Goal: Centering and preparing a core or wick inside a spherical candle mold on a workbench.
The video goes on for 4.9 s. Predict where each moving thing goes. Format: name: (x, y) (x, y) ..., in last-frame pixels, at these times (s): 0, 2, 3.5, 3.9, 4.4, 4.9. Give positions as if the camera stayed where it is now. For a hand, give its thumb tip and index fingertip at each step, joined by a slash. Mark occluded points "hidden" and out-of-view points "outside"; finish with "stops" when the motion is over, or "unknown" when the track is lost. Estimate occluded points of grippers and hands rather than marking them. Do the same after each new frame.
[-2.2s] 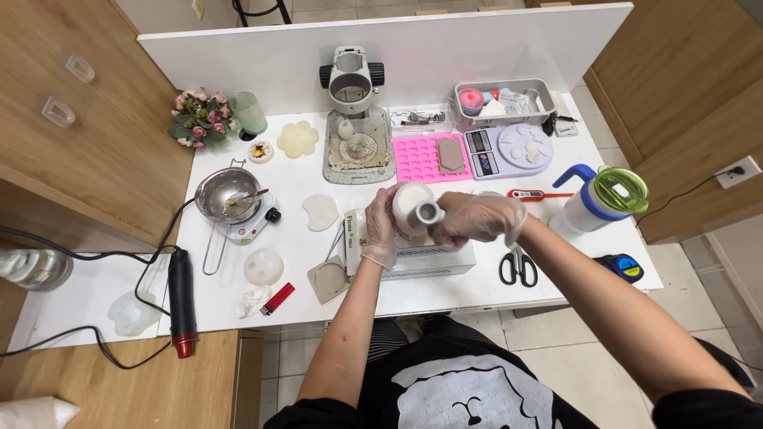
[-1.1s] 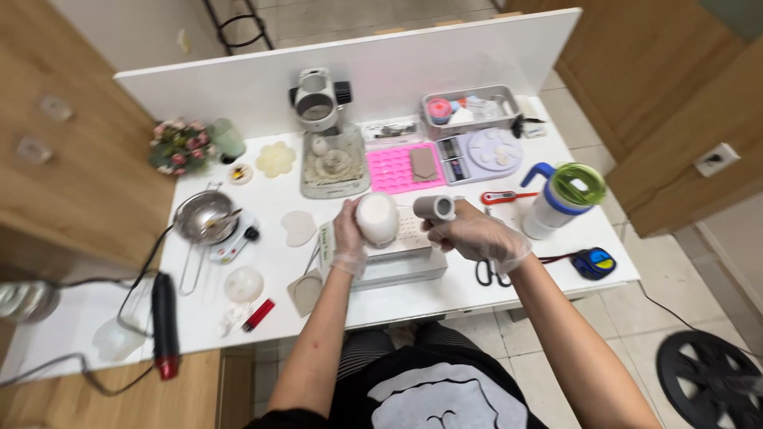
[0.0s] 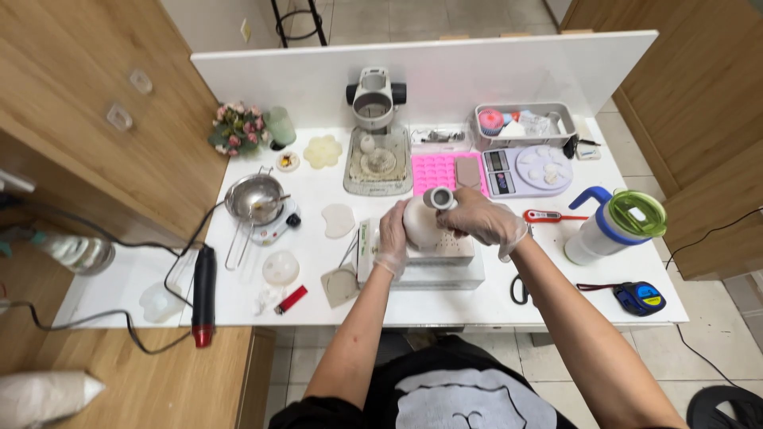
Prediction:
gray handheld air blower: (442, 203) (441, 181) (499, 182) (495, 209) (466, 251) (486, 212)
right hand: (439, 222)/(441, 222) (427, 202)/(426, 194) (488, 211)/(475, 198) (494, 235)/(485, 221) (459, 268)/(455, 258) (466, 243)/(461, 230)

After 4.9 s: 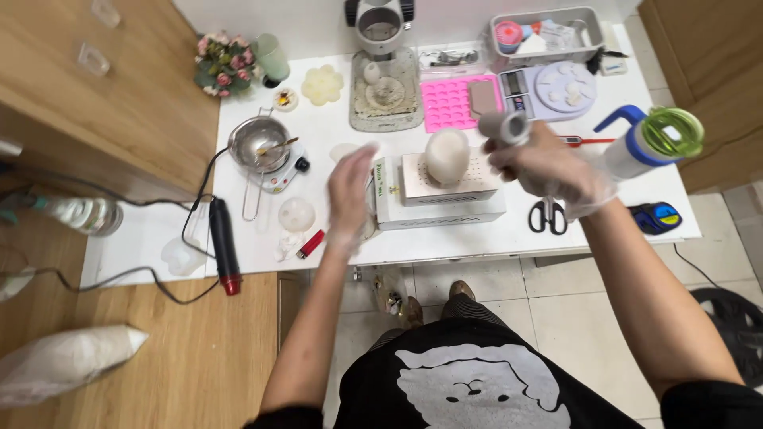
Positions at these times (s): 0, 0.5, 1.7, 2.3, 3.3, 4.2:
gray handheld air blower: (510, 133) (510, 155) (510, 102) (494, 121) (466, 114) (422, 108)
round white silicone candle mold: (447, 156) (439, 156) (430, 162) (428, 164) (428, 163) (438, 160)
left hand: (364, 164)/(371, 154) (451, 153)/(451, 117) (420, 145)/(425, 144) (421, 142)/(425, 140) (418, 131)/(421, 129) (417, 127)/(422, 129)
right hand: (489, 169)/(481, 156) (490, 183)/(486, 171) (510, 131)/(496, 128) (503, 147)/(486, 141) (468, 144)/(464, 144) (440, 131)/(443, 130)

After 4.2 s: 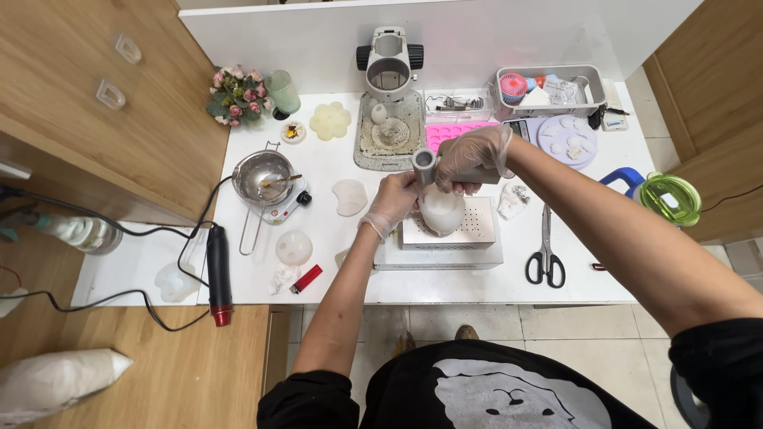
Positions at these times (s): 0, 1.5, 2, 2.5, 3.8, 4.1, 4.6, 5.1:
gray handheld air blower: (430, 168) (452, 161) (456, 160) (451, 172) (458, 172) (466, 174) (477, 176) (478, 182)
left hand: (424, 180)/(428, 182) (435, 174)/(438, 180) (414, 172)/(421, 182) (436, 194)/(442, 191) (436, 194)/(433, 194) (430, 190)/(428, 193) (431, 192)/(425, 199) (457, 203)/(453, 197)
right hand: (446, 192)/(449, 191) (459, 188)/(457, 186) (460, 189)/(458, 185) (462, 200)/(462, 196) (468, 198)/(464, 195) (473, 202)/(468, 197) (481, 204)/(473, 194) (485, 211)/(479, 206)

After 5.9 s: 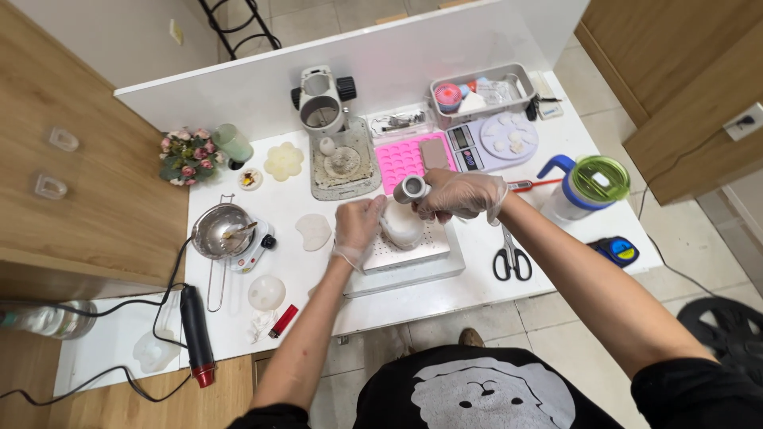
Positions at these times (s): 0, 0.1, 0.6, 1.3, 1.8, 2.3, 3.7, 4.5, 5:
gray handheld air blower: (415, 191) (411, 192) (415, 198) (412, 203) (407, 217) (410, 207) (406, 227) (360, 274) (354, 278)
round white silicone candle mold: (402, 224) (402, 228) (403, 233) (395, 225) (392, 236) (391, 230) (382, 220) (377, 226) (385, 229)
left hand: (385, 197)/(381, 212) (384, 204)/(381, 219) (405, 213)/(400, 202) (383, 202)/(377, 220) (389, 208)/(390, 214) (381, 202)/(378, 221) (363, 220)/(371, 220) (360, 235)/(369, 224) (367, 235)/(374, 228)
right hand: (421, 217)/(420, 211) (418, 219)/(416, 213) (424, 225)/(412, 218) (415, 230)/(415, 223) (406, 243)/(405, 239) (409, 236)/(408, 230) (399, 251)/(398, 244) (345, 293)/(360, 275) (337, 296)/(355, 283)

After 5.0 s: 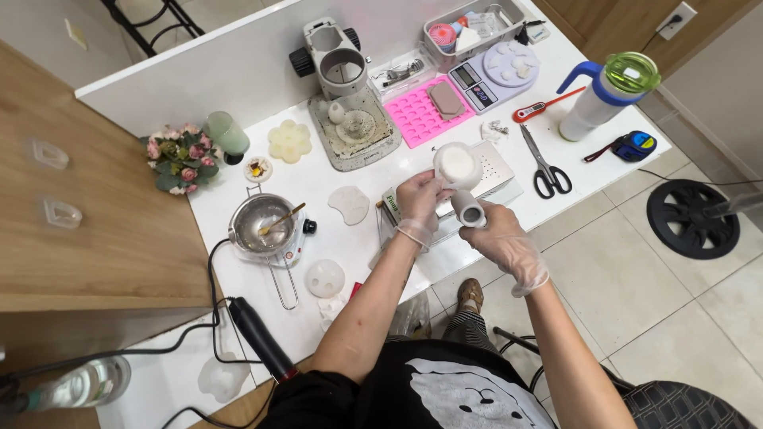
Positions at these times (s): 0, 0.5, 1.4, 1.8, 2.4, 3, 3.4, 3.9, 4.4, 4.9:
gray handheld air blower: (470, 211) (464, 197) (488, 111) (482, 101) (488, 94) (488, 106) (501, 93) (510, 107) (514, 105) (524, 108)
round white silicone candle mold: (457, 167) (455, 165) (456, 163) (465, 161) (469, 161) (459, 168) (464, 166) (450, 164) (479, 164) (475, 166)
left hand: (441, 178)/(441, 170) (439, 174)/(435, 162) (445, 138)/(447, 146) (445, 133)/(449, 147) (465, 131)/(458, 140) (452, 133)/(450, 144) (476, 141)/(472, 139) (461, 135)/(452, 141) (479, 138)/(465, 149) (490, 147)/(484, 148)
right hand: (463, 231)/(465, 218) (456, 219)/(455, 207) (490, 141)/(477, 133) (494, 126)/(489, 127) (503, 114)/(492, 115) (508, 124)/(498, 126) (512, 118)/(509, 119) (527, 131)/(513, 131) (531, 127)/(516, 128) (539, 132)/(536, 131)

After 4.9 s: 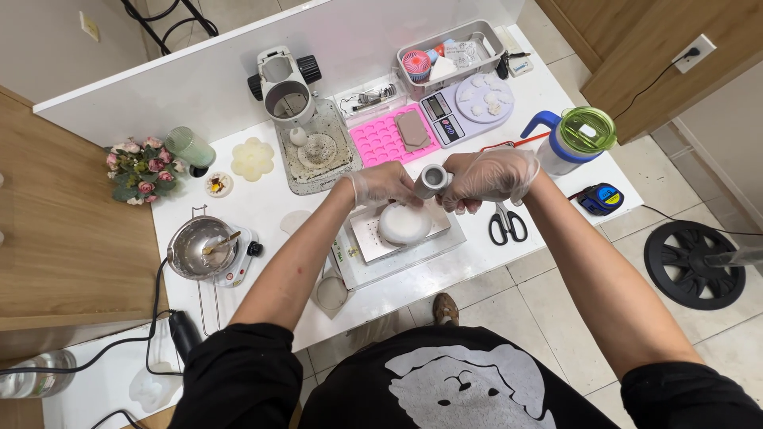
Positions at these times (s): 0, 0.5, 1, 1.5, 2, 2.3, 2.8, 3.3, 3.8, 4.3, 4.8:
gray handheld air blower: (434, 182) (412, 180) (409, 185) (414, 184) (424, 183) (432, 183) (442, 192) (443, 192) (413, 185) (412, 176) (382, 193)
left hand: (419, 207)/(417, 204) (392, 183)/(385, 187) (404, 195)/(400, 195) (406, 183)/(399, 194) (412, 200)/(413, 182) (410, 183)/(405, 184) (412, 187)/(408, 185) (418, 195)/(414, 198) (390, 190)/(390, 179) (381, 196)/(382, 187) (372, 193)/(379, 190)
right hand: (444, 210)/(446, 206) (426, 208)/(415, 203) (421, 213)/(421, 208) (426, 209)/(414, 202) (430, 211)/(425, 205) (434, 212)/(430, 203) (445, 218)/(439, 207) (446, 218)/(439, 209) (421, 212)/(409, 204) (416, 203)/(413, 196) (393, 215)/(391, 211)

